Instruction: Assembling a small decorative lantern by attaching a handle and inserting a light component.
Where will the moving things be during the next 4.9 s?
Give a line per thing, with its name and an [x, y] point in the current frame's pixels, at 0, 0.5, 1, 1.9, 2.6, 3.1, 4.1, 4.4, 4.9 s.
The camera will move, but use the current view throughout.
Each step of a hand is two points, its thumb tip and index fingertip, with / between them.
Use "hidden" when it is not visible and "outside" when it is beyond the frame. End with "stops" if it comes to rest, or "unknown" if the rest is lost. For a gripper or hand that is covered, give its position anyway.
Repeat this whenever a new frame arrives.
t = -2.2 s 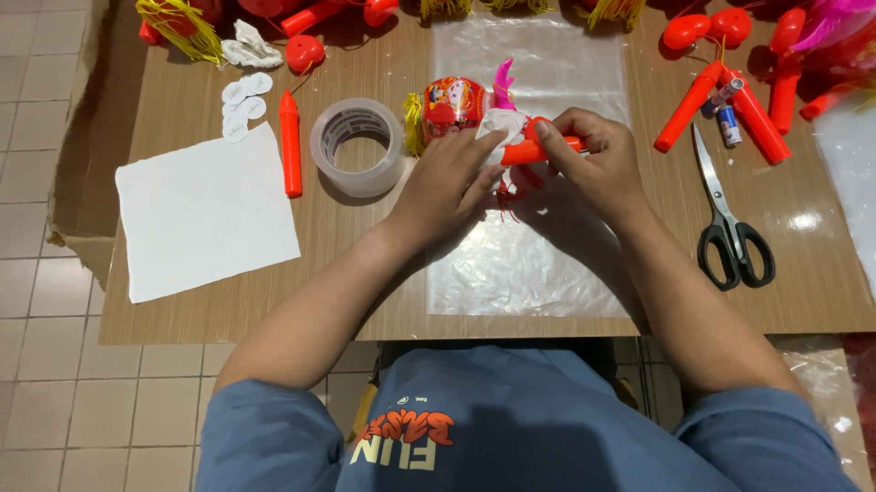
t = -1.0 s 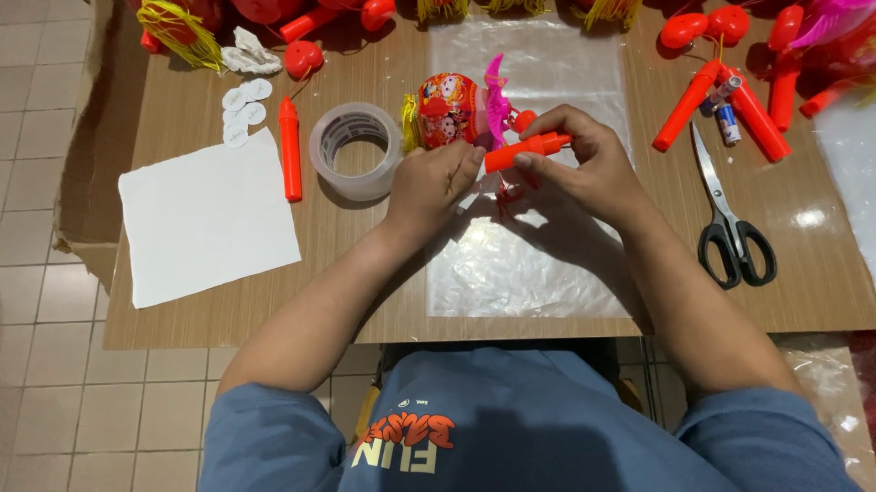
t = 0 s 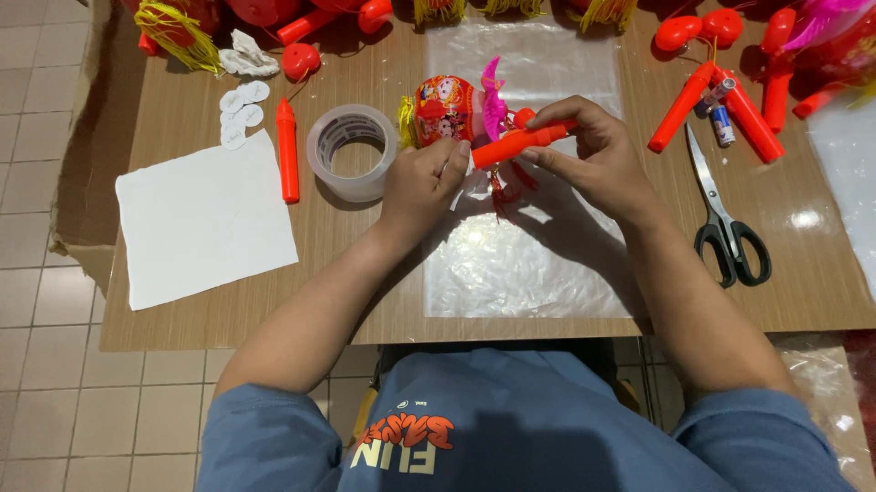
red plastic lantern handle: [520, 144] [524, 152] [524, 145] [521, 166] [521, 166] [517, 159] [519, 158] [516, 152] [519, 145]
crumpled white tissue: [467, 168] [468, 169] [472, 172] [487, 189] [491, 158] [486, 155] [495, 144] [487, 142] [485, 150]
left hand: [467, 147]/[452, 178] [470, 150]/[454, 182] [476, 152]/[464, 177] [506, 187]/[500, 166] [504, 190]/[499, 153] [500, 185]/[493, 149] [495, 181]/[503, 148] [495, 177]/[495, 141] [497, 176]/[491, 138]
right hand: [520, 153]/[529, 117] [527, 150]/[534, 141] [522, 154]/[530, 118] [509, 187]/[510, 162] [502, 182]/[519, 162] [505, 183]/[508, 145] [502, 176]/[508, 162] [508, 173]/[509, 140] [519, 153]/[520, 126]

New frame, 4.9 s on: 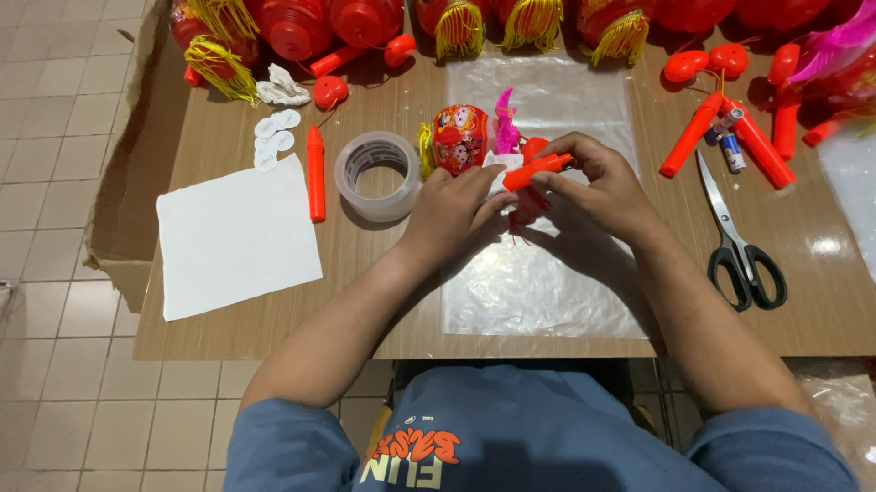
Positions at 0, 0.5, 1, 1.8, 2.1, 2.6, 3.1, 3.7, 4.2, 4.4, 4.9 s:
red plastic lantern handle: [535, 171] [540, 168] [547, 164] [547, 153] [559, 146] [564, 169] [522, 209] [517, 192] [510, 189] [517, 191] [504, 182]
crumpled white tissue: [502, 175] [501, 184] [501, 186] [497, 191] [505, 188] [492, 158] [491, 174] [478, 177] [471, 176] [468, 176] [467, 170]
left hand: [514, 200]/[508, 164] [514, 200]/[500, 174] [511, 199]/[497, 176] [501, 186]/[500, 171] [504, 192]/[504, 175] [467, 173]/[480, 151] [491, 178]/[504, 157] [484, 168]/[486, 166] [480, 166]/[481, 166] [475, 162]/[475, 168] [473, 156]/[478, 168]
right hand: [535, 179]/[536, 153] [548, 155]/[551, 158] [584, 125]/[580, 147] [546, 156]/[532, 167] [570, 139]/[551, 145] [560, 171]/[540, 162] [508, 211]/[488, 221] [505, 205]/[506, 194] [517, 184]/[501, 208] [498, 207]/[501, 186] [519, 181]/[505, 198]

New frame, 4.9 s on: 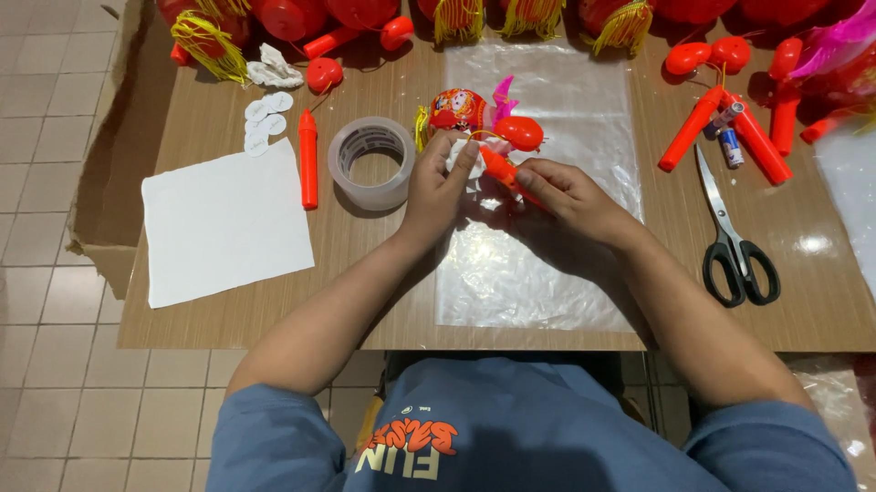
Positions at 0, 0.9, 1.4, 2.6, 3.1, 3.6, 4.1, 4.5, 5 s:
red plastic lantern handle: [504, 171] [506, 171] [507, 170] [535, 174] [522, 188] [522, 187] [521, 182] [524, 174] [527, 173]
crumpled white tissue: [465, 159] [458, 154] [454, 152] [496, 139] [479, 172] [476, 184] [466, 160] [469, 142] [467, 148]
left hand: [473, 144]/[477, 156] [465, 138]/[466, 155] [461, 135]/[463, 151] [493, 169]/[498, 138] [488, 167]/[472, 167] [485, 162]/[461, 180] [477, 153]/[461, 168] [475, 158]/[470, 154] [477, 153]/[475, 152]
right hand: [518, 171]/[504, 188] [512, 188]/[511, 175] [508, 186]/[505, 178] [519, 182]/[517, 164] [510, 199]/[507, 177] [509, 204]/[507, 179] [514, 197]/[514, 176] [521, 185]/[518, 168] [518, 189]/[523, 159]

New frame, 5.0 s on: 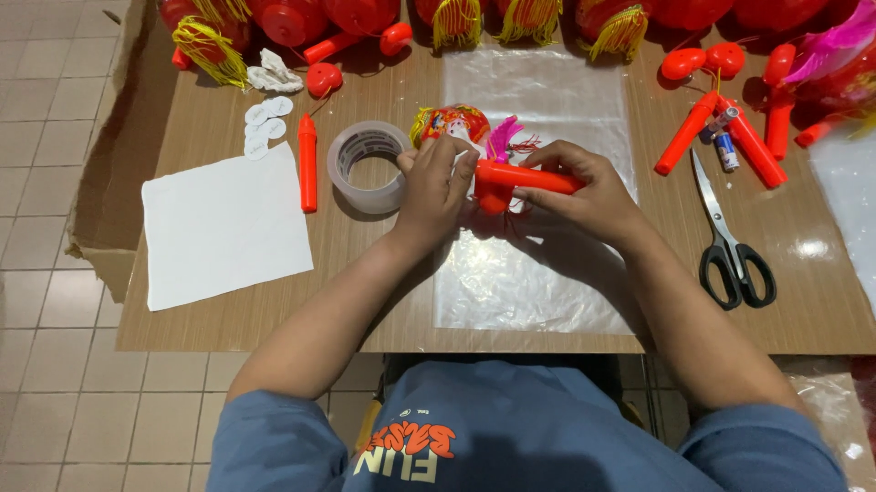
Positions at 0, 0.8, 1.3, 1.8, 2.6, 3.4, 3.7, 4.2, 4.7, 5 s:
red plastic lantern handle: [524, 178] [520, 191] [523, 189] [533, 179] [540, 166] [500, 160] [510, 175] [528, 202] [523, 199] [513, 204]
crumpled white tissue: [465, 153] [467, 145] [471, 171] [475, 165] [497, 166] [529, 195] [520, 168] [486, 202] [473, 189] [475, 193]
left hand: [475, 157]/[473, 157] [470, 164]/[469, 147] [476, 168]/[463, 178] [479, 167]/[470, 174] [512, 198]/[506, 172] [533, 240]/[526, 225] [527, 209]/[529, 188] [505, 196]/[481, 177] [490, 169]/[456, 192] [490, 175]/[456, 195]
right hand: [516, 193]/[520, 163] [516, 203]/[514, 185] [514, 203]/[519, 174] [520, 191]/[528, 168] [520, 187]/[520, 167] [536, 185]/[506, 175] [532, 193]/[506, 200] [519, 217]/[494, 183] [514, 217]/[498, 185] [513, 213]/[492, 203]

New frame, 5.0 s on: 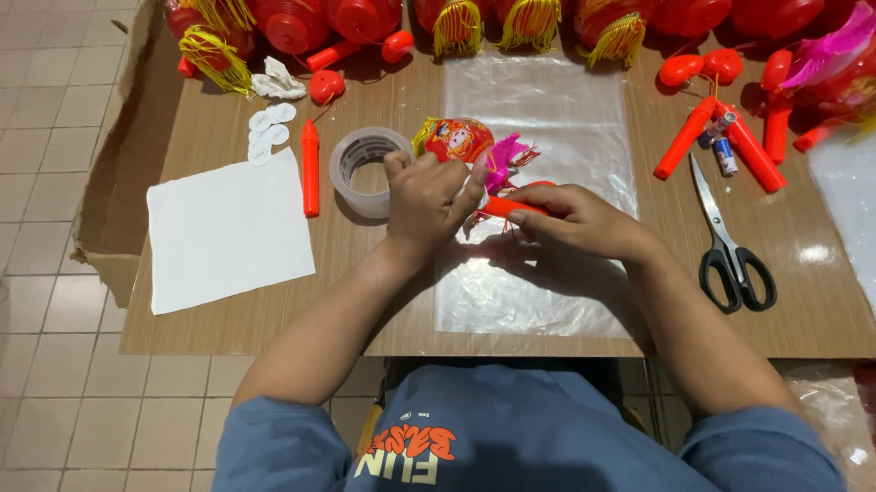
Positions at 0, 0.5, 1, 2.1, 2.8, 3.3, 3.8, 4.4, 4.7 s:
red plastic lantern handle: [513, 209] [511, 194] [517, 175] [498, 175] [548, 156] [544, 166] [544, 169] [548, 152] [556, 144]
crumpled white tissue: [475, 198] [460, 175] [451, 169] [462, 161] [504, 174] [488, 173] [489, 177] [469, 160] [476, 174]
left hand: [491, 180]/[457, 200] [471, 157]/[453, 186] [452, 150]/[451, 174] [470, 170]/[468, 162] [518, 207]/[520, 159] [499, 194]/[500, 167] [501, 194]/[493, 174] [480, 169]/[477, 168] [493, 181]/[481, 181]
right hand: [514, 217]/[492, 208] [513, 211]/[506, 180] [520, 197]/[516, 165] [507, 210]/[498, 184] [526, 185]/[526, 168] [529, 193]/[526, 166] [533, 174]/[531, 160] [551, 165]/[547, 139] [561, 152]/[534, 145]

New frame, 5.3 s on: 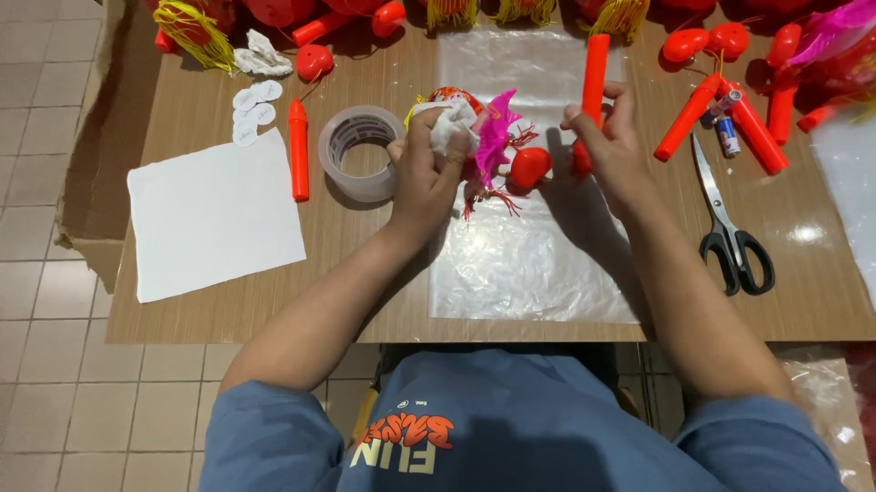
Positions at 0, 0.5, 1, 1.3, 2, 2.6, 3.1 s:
red plastic lantern handle: [593, 96] [562, 116] stops
small red printed lantern with pink top: [453, 101] [453, 101] [445, 119] [443, 113] [436, 117] stops
crumpled white tissue: [450, 126] [467, 134] [520, 170] [508, 160] [503, 157] [497, 157] [516, 170]
left hand: [460, 137]/[451, 121] [474, 154]/[468, 123] [522, 211]/[536, 169] [510, 182]/[525, 144] [505, 173]/[517, 134] [504, 173]/[513, 132] [527, 193]/[537, 165]
right hand: [569, 110]/[588, 100] [518, 180]/[532, 141] [517, 209]/[520, 155] [513, 207]/[501, 165] [518, 196]/[509, 159] stops

